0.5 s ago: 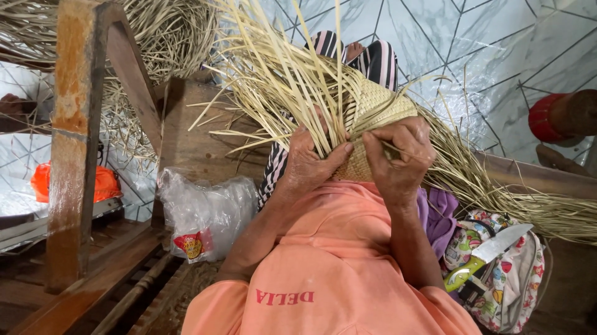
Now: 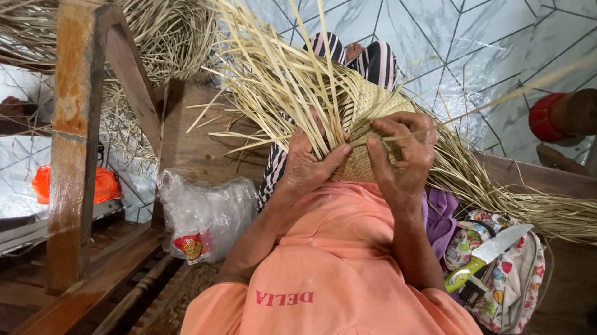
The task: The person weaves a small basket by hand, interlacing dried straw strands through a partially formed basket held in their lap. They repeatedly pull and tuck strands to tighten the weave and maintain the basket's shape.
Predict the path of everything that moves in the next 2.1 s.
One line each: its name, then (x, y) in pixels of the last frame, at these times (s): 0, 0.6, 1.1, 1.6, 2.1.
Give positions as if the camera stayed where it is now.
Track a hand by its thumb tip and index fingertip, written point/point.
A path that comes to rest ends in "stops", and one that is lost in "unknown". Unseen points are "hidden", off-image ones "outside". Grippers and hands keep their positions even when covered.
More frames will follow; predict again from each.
right hand: (372, 136)/(374, 127) (366, 131)/(373, 136) (379, 137)/(376, 130) (331, 123)/(338, 121) (355, 141)/(361, 140)

